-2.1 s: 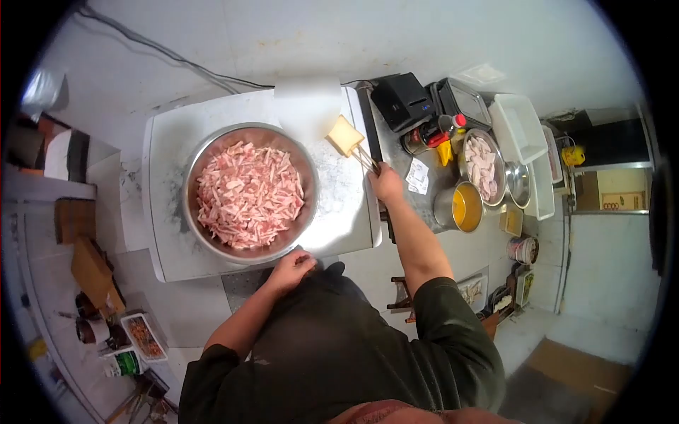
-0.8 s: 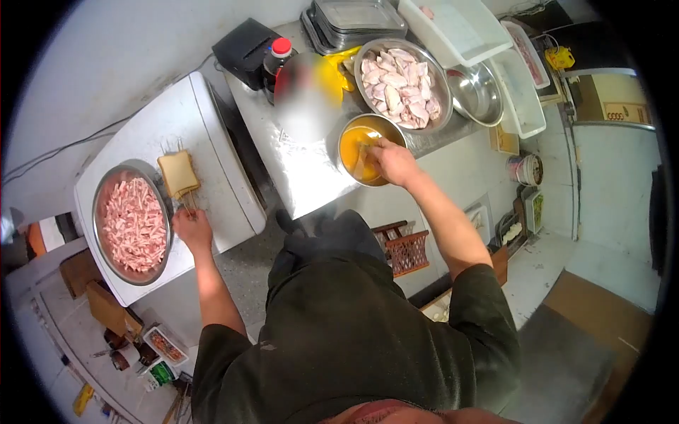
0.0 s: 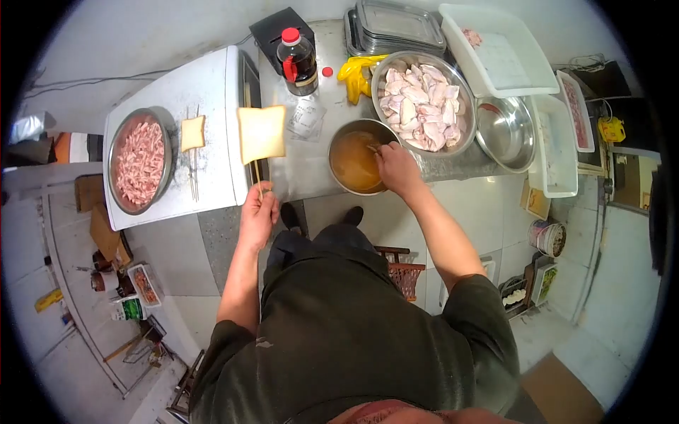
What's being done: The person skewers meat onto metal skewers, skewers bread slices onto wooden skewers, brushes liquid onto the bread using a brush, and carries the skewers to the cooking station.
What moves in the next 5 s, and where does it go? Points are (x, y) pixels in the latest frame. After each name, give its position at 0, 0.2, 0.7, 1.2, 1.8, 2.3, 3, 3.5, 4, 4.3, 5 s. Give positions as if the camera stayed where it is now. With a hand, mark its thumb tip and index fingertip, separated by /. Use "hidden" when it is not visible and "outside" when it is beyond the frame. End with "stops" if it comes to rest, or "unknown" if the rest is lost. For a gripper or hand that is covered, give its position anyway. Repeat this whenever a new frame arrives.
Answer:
bread slice on wooden skewers: (262, 134) (288, 125) (328, 118) (346, 129) (360, 137) (350, 123) (361, 142) (348, 126) (369, 135) (374, 136) (355, 129)
wooden-handled basting brush: (373, 149) (367, 155) (360, 165) (394, 179) (359, 182) (369, 171) (404, 173) (368, 167) (393, 163) (385, 168) (368, 169)
left hand: (272, 193)/(274, 187) (280, 185)/(285, 184) (294, 164)/(297, 166) (307, 165)/(307, 167) (316, 162)/(314, 164) (309, 152)/(307, 154) (318, 164)/(316, 166) (309, 158)/(309, 161) (332, 165)/(329, 165) (336, 167)/(332, 167) (318, 163)/(317, 164)
right hand: (382, 152)/(385, 153) (376, 154)/(382, 155) (374, 163)/(379, 164) (408, 197)/(410, 192) (379, 203)/(381, 195) (386, 176)/(387, 171) (419, 182)/(419, 179) (388, 166)/(391, 165) (417, 186)/(414, 184) (410, 189)/(406, 188) (386, 169)/(389, 169)

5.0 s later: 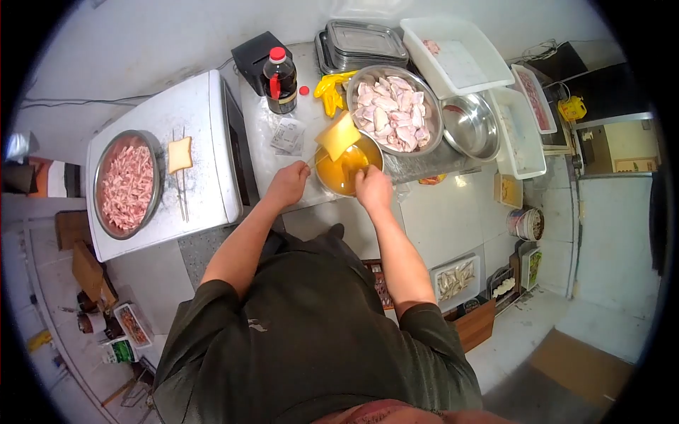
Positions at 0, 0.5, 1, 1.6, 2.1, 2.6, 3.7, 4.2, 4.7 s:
bread slice on wooden skewers: (338, 136) (345, 149) (344, 148) (347, 148) (346, 149) (349, 148) (342, 137) (341, 131) (331, 131)
wooden-handled basting brush: (354, 170) (384, 160) (384, 161) (374, 160) (373, 170) (389, 162) (370, 169) (360, 171) (366, 166)
left hand: (307, 170)/(305, 172) (314, 178)/(311, 179) (315, 180)/(312, 180) (312, 178)/(309, 177) (311, 176)/(308, 175) (304, 174)/(305, 171) (312, 169)/(312, 175) (303, 165)/(300, 161) (296, 163)/(291, 164)
right hand: (370, 169)/(372, 170) (411, 177)/(406, 177) (409, 180)/(406, 181) (401, 179)/(398, 178) (399, 183)/(395, 183) (401, 182)/(403, 177) (383, 188)/(384, 181) (371, 172)/(373, 173) (386, 178)/(385, 177)

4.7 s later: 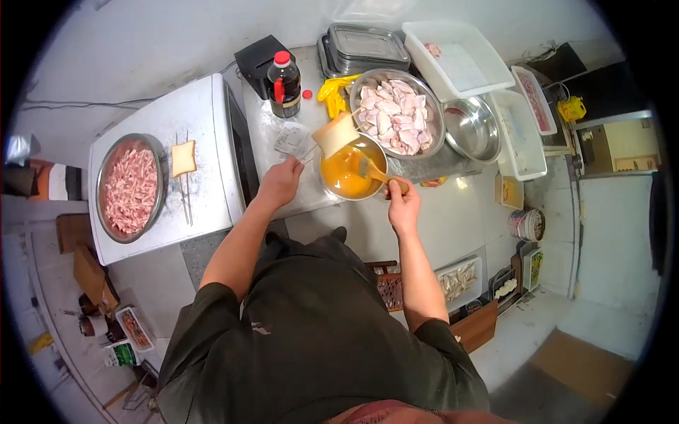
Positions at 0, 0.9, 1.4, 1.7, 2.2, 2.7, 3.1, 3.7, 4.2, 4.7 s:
bread slice on wooden skewers: (335, 135) (343, 142) (340, 137) (357, 143) (353, 144) (340, 139) (357, 146) (358, 141) (340, 137) (352, 158)
wooden-handled basting brush: (370, 170) (348, 179) (363, 171) (369, 166) (372, 169) (357, 172) (377, 162) (374, 171) (369, 172) (380, 158)
left hand: (301, 167)/(296, 168) (306, 167)/(301, 170) (303, 160)/(298, 164) (317, 166)/(311, 169) (317, 167)/(312, 172) (306, 167)/(302, 172) (325, 174)/(321, 176) (325, 171)/(321, 173) (310, 168)/(305, 171) (320, 178)/(316, 181)
right hand: (391, 182)/(389, 180) (368, 194)/(369, 187) (381, 176)/(380, 173) (398, 175)/(395, 170) (393, 179)/(392, 178) (374, 174)/(376, 177) (400, 182)/(396, 182) (396, 188)/(392, 187) (390, 178)/(388, 178) (404, 177)/(400, 176)

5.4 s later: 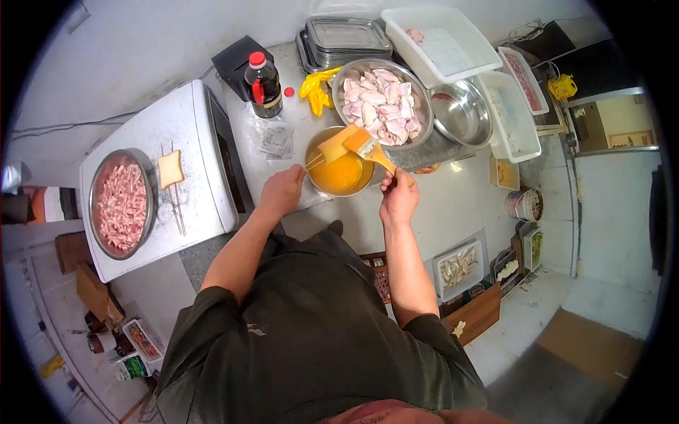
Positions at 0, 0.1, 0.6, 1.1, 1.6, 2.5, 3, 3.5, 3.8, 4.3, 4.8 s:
bread slice on wooden skewers: (336, 145) (338, 143) (337, 143) (339, 146) (333, 142) (339, 134) (338, 126) (321, 114) (366, 95) (419, 95) (358, 25)
wooden-handled basting brush: (373, 152) (366, 153) (365, 165) (371, 162) (361, 165) (346, 173) (361, 169) (335, 163) (343, 172) (337, 167) (337, 167)
left hand: (303, 173)/(299, 174) (305, 173)/(300, 174) (301, 171)/(296, 173) (292, 174)/(293, 173) (300, 172)/(298, 173) (302, 166)/(299, 162) (304, 159)/(300, 151) (299, 155)/(293, 155) (353, 142)/(355, 143) (420, 144)/(417, 139) (263, 202)/(261, 202)
right hand: (397, 171)/(393, 172) (391, 171)/(387, 172) (392, 178)/(389, 180) (392, 172)/(391, 171) (386, 177)/(383, 177) (362, 190)/(363, 183) (377, 181)/(379, 175) (364, 178)/(367, 167) (381, 176)/(385, 168) (416, 148)/(412, 148) (374, 57)/(371, 63)

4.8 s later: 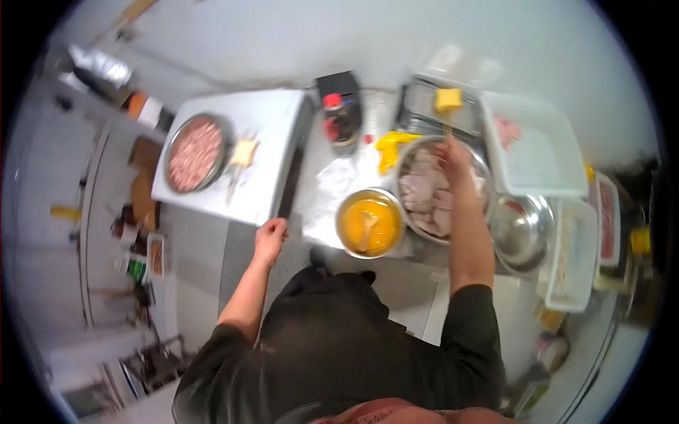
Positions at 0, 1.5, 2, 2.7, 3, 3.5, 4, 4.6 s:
bread slice on wooden skewers: (244, 153) (330, 178) (356, 195) (362, 196) (362, 191) (375, 203) (372, 203) (362, 193)
wooden-handled basting brush: (367, 228) (371, 220) (380, 238) (367, 244) (363, 235) (376, 230) (377, 231) (372, 234)
left hand: (284, 221)/(285, 220) (305, 206)/(309, 210) (325, 210)/(326, 211) (329, 205)/(329, 205) (329, 200)/(328, 200) (339, 209)/(337, 209) (338, 209)/(336, 208) (331, 203)/(330, 203)
right hand: (448, 139)/(445, 143) (371, 222)/(378, 228) (379, 260)/(383, 260) (368, 257)/(373, 260) (367, 241)/(372, 243) (387, 250)/(391, 249) (386, 251)/(389, 250) (381, 245)/(382, 248)

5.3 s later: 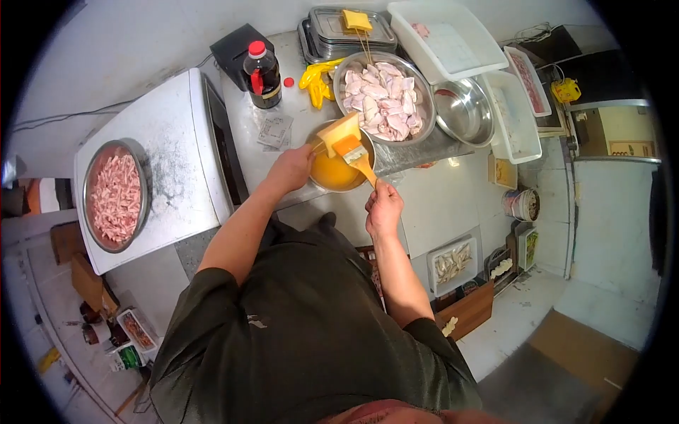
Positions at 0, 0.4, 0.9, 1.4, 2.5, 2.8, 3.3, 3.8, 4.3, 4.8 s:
bread slice on wooden skewers: (338, 132) (340, 134) (330, 129) (328, 135) (335, 134) (330, 129) (325, 134) (318, 127) (341, 136) (336, 135)
wooden-handled basting brush: (359, 160) (357, 160) (357, 165) (368, 160) (361, 153) (374, 173) (336, 168) (351, 164) (368, 156) (360, 158)
left hand: (313, 155)/(308, 157) (314, 155)/(309, 157) (305, 152)/(301, 154) (303, 157)/(299, 160) (309, 158)/(305, 158) (300, 157)/(295, 148) (300, 161)/(293, 159) (293, 152)/(290, 153) (308, 154)/(305, 154) (304, 155)/(300, 156)
right hand: (379, 178)/(376, 187) (378, 176)/(372, 183) (374, 170)/(373, 177) (391, 174)/(386, 180) (384, 170)/(380, 178) (395, 185)/(393, 188) (355, 184)/(362, 187) (368, 170)/(368, 170) (387, 171)/(388, 168) (381, 172)/(382, 171)

